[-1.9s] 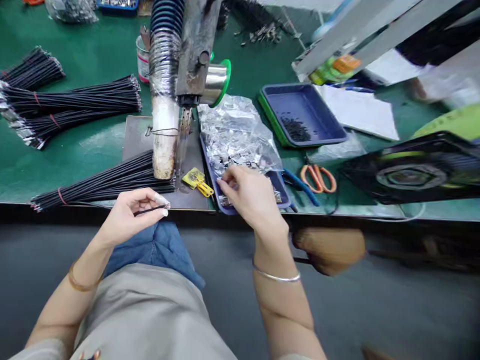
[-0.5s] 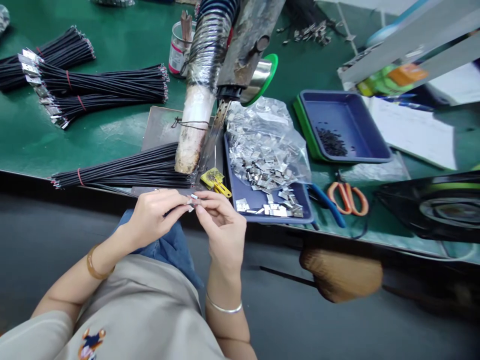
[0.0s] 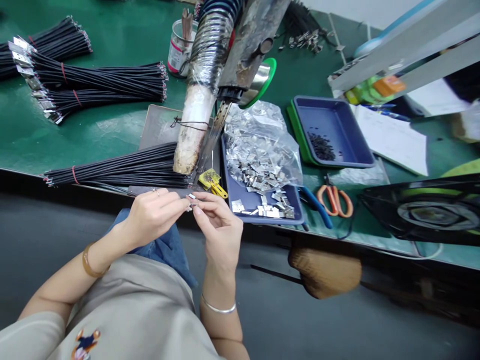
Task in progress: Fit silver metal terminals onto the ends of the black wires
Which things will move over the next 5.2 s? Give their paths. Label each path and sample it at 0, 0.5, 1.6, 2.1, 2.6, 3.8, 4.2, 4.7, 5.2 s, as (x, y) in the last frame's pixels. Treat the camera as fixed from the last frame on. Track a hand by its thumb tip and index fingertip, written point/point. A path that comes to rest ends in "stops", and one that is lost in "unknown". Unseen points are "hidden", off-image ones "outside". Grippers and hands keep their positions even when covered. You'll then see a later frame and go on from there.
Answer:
black wire: (126, 194) (126, 194) (165, 209) (166, 200) (170, 193) (171, 193) (172, 195) stops
silver metal terminal: (192, 198) (191, 198) (193, 197) (198, 196) (197, 193) (197, 190) (197, 190) (197, 197) (197, 194)
left hand: (186, 204)/(185, 208) (186, 205)/(185, 210) (183, 206)/(183, 214) (190, 202)/(187, 210) (188, 197)/(191, 203) (191, 195)/(188, 200) (189, 196)/(187, 202) (189, 201)/(188, 208) (186, 199)/(185, 207)
right hand: (192, 207)/(190, 206) (193, 206)/(190, 206) (194, 208)/(190, 208) (202, 208)/(201, 208) (197, 205)/(198, 209) (197, 197)/(196, 201) (195, 195)/(196, 200) (201, 200)/(202, 204) (216, 205)/(221, 201)

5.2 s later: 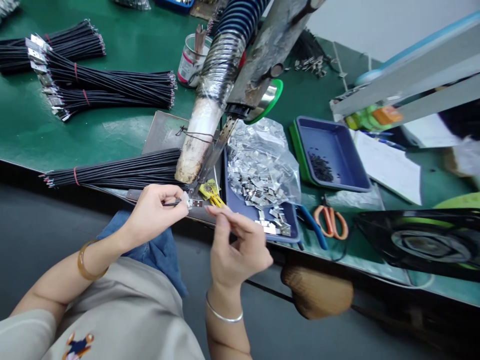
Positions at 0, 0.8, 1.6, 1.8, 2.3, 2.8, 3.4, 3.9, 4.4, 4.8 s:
black wire: (171, 204) (173, 207) (166, 221) (166, 217) (166, 213) (167, 207) (170, 199) (169, 201) (162, 233) hidden
silver metal terminal: (197, 203) (198, 207) (191, 218) (194, 216) (189, 212) (192, 204) (193, 201) (193, 202) hidden hidden
left hand: (186, 206)/(184, 214) (187, 209)/(188, 216) (179, 223)/(184, 228) (187, 219)/(191, 225) (180, 215)/(186, 220) (187, 210)/(184, 217) (191, 202)/(192, 208) (189, 206)/(189, 210) (177, 230)/(179, 235) (173, 189)/(175, 192)
right hand: (215, 215)/(220, 212) (212, 209)/(217, 213) (197, 215)/(197, 219) (225, 223)/(223, 222) (191, 215)/(188, 217) (212, 218)/(217, 218) (196, 209)/(196, 213) (197, 213)/(197, 219) unknown

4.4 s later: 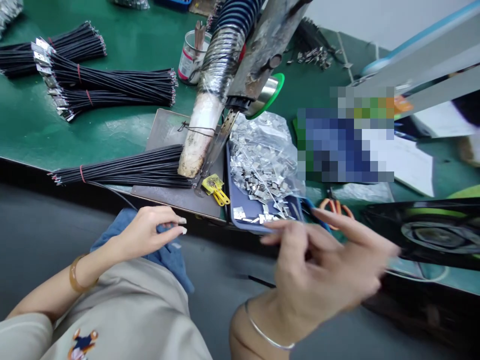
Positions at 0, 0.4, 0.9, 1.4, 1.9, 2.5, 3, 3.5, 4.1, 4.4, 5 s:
black wire: hidden (177, 180) (168, 207) (171, 207) (169, 213) (170, 214) (169, 206) (166, 202) (172, 194) stops
silver metal terminal: hidden hidden (211, 206) (193, 205) (191, 208) (194, 204) (195, 209) (200, 200) (196, 194) stops
left hand: (181, 224)/(183, 229) (176, 184)/(179, 188) (187, 204)/(188, 212) (190, 208)/(189, 214) (187, 212)/(188, 218) (185, 210)/(186, 222) (191, 210)/(187, 212) (191, 203)/(187, 210) (191, 198)/(192, 202) (192, 195)/(195, 198) (191, 196)/(191, 200)

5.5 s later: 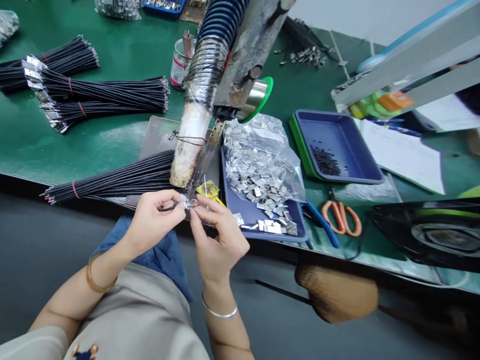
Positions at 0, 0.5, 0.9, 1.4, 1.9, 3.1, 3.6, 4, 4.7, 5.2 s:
black wire: (168, 207) (169, 211) (165, 224) (162, 221) (160, 220) (163, 204) (166, 208) (169, 242) hidden hidden
silver metal terminal: (191, 203) (192, 209) (189, 221) (191, 217) (191, 222) (190, 204) (192, 206) (185, 247) hidden hidden
black wire: hidden hidden hidden hidden hidden hidden hidden hidden (176, 207) (165, 215)
left hand: (186, 207)/(185, 213) (186, 212)/(185, 221) (179, 227)/(184, 230) (178, 223)/(184, 231) (183, 222)/(183, 230) (191, 206)/(185, 208) (189, 213)/(185, 216) (180, 248)/(179, 259) (172, 207)/(175, 211) (183, 218)/(182, 221)
right hand: (192, 210)/(192, 212) (198, 216)/(199, 218) (199, 217)/(200, 224) (192, 225)/(193, 221) (202, 224)/(199, 227) (195, 212)/(197, 219) (197, 220)/(201, 228) (266, 235)/(240, 215) (244, 204)/(251, 210) (229, 213)/(238, 226)

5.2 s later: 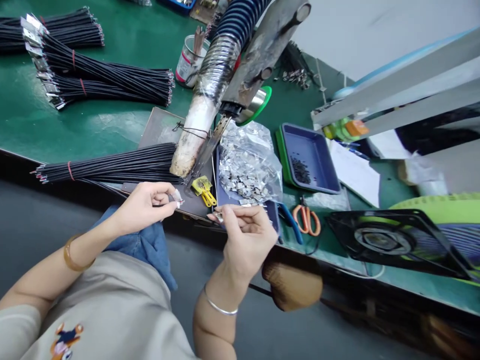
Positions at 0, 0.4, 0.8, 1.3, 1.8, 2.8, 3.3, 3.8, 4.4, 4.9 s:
silver metal terminal: (219, 216) (197, 203) (195, 203) (200, 203) (185, 206) (187, 196) stops
left hand: (179, 206)/(177, 209) (182, 208)/(178, 211) (180, 210)/(176, 214) (181, 206)/(176, 210) (180, 205)/(176, 210) (180, 202)/(179, 209) (180, 194)/(180, 201) (180, 198)/(181, 205) stops
right hand: (221, 204)/(227, 216) (193, 210)/(195, 212) (197, 211)/(195, 211) (200, 214)/(198, 214) (189, 213)/(189, 214) (191, 207)/(191, 212) (189, 204)/(186, 209) (188, 205)/(187, 210) (189, 202)/(190, 207) (187, 202)/(188, 204)

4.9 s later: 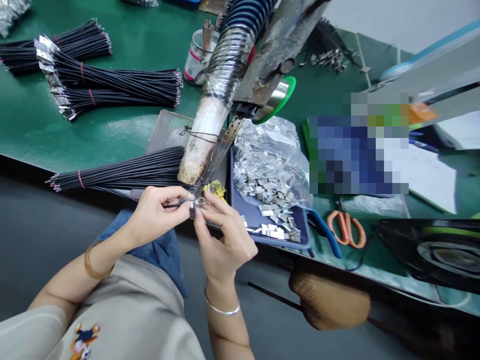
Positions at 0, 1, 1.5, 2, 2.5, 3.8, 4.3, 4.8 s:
black wire: (172, 205) (165, 214) (168, 214) (171, 202) (170, 199) (167, 231) hidden hidden
silver metal terminal: (199, 202) (195, 212) (191, 219) (196, 206) (195, 203) (186, 246) hidden hidden
black wire: hidden hidden hidden hidden hidden hidden (181, 185) (172, 217)
left hand: (190, 207)/(193, 211) (183, 218)/(186, 224) (189, 219)/(188, 226) (193, 207)/(190, 214) (195, 204)/(191, 208) (184, 235)/(185, 239) (172, 186)/(174, 192) (180, 218)/(187, 222)
right hand: (197, 210)/(197, 214) (205, 222)/(203, 220) (197, 220)/(194, 226) (203, 215)/(203, 216) (200, 211)/(200, 218) unknown

